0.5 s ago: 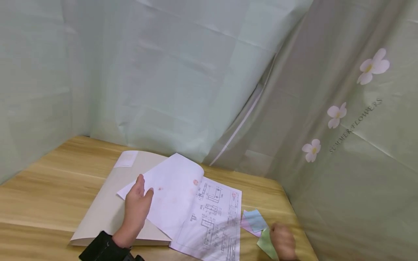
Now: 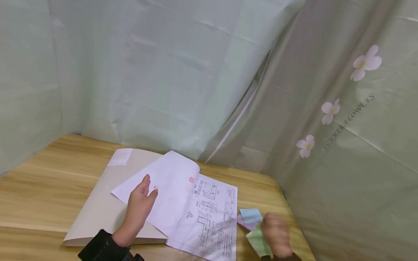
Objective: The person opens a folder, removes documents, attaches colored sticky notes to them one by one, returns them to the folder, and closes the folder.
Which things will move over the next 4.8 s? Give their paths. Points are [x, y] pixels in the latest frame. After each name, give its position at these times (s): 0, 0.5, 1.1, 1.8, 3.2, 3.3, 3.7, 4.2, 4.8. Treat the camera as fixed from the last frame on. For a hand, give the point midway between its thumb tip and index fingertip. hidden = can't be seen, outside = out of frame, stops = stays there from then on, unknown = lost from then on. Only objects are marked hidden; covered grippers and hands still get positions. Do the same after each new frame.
green sticky note pad: [259, 240] [252, 233] [215, 222] [198, 217] [183, 214] [182, 214] [177, 210] [155, 200] [107, 186]
left hand: [144, 183] [151, 184] [179, 199] [181, 211] [166, 208] [164, 208] [159, 204] [135, 194] [84, 184]
right hand: [271, 223] [255, 220] [212, 210] [199, 206] [219, 196] [220, 196] [220, 196] [214, 194] [210, 195]

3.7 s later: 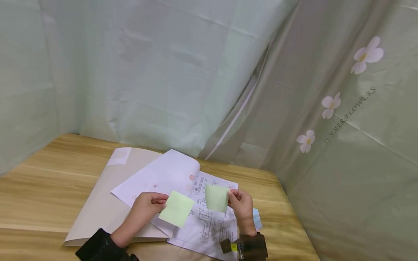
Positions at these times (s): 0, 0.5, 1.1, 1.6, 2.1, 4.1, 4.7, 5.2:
green sticky note pad: [177, 209] [154, 199] [105, 186] [64, 188] [54, 196] [48, 201] stops
single green sticky note: [217, 198] [216, 198] [212, 198] [209, 200] [206, 204] [202, 211] [210, 212] [210, 212]
left hand: [159, 203] [135, 194] [83, 184] [35, 187] [21, 197] [52, 185] [106, 176] [113, 179]
right hand: [221, 193] [215, 191] [210, 192] [207, 197] [200, 202] [195, 209] [226, 198] [234, 213]

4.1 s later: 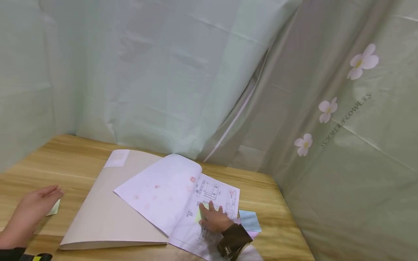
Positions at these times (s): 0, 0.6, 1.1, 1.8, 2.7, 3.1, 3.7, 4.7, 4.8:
stack of printed technical drawings: [187, 205] [187, 205] [189, 205] [192, 207] [199, 209] [206, 212] [211, 215] stops
left hand: [47, 187] [103, 178] [111, 181] [123, 183] [151, 178] [167, 188] [170, 193] [172, 209] [173, 209]
right hand: [193, 212] [224, 201] [232, 216] [230, 215] [234, 219] unknown

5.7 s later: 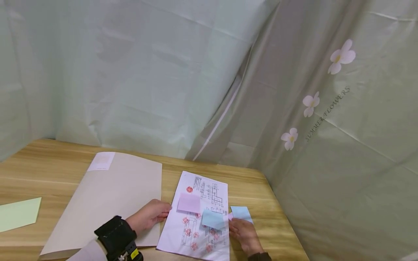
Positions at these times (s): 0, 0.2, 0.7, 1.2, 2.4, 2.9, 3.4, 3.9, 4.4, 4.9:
beige clip folder: [112, 200] [112, 200] [112, 200] [112, 200] [114, 194] [114, 193] [112, 193] [105, 193] [118, 195] [134, 197]
stack of printed technical drawings: [198, 215] [198, 214] [200, 214] [197, 216] [196, 216] [196, 216] [196, 217] [199, 216] [211, 212] [211, 213]
left hand: [163, 211] [164, 209] [165, 213] [160, 216] [136, 227] [123, 208] [80, 199] [61, 195] [74, 188] [99, 186]

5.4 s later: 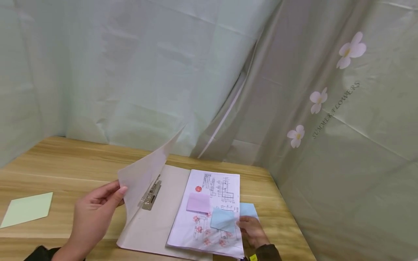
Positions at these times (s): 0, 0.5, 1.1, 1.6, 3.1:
beige clip folder: [152, 197] [150, 196] [146, 194] [143, 191] [123, 193]
stack of printed technical drawings: [209, 211] [196, 208] [185, 207] [180, 208] [178, 206]
left hand: [117, 186] [95, 188] [93, 190] [92, 190] [32, 193]
right hand: [228, 224] [217, 220] [205, 217] [200, 216] [200, 213]

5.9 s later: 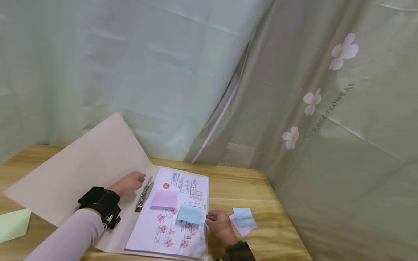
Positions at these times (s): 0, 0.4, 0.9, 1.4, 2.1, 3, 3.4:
beige clip folder: [121, 185] [121, 183] [122, 187] [124, 190] [125, 193] stops
left hand: [135, 180] [140, 179] [138, 178] [133, 190] [130, 209] unknown

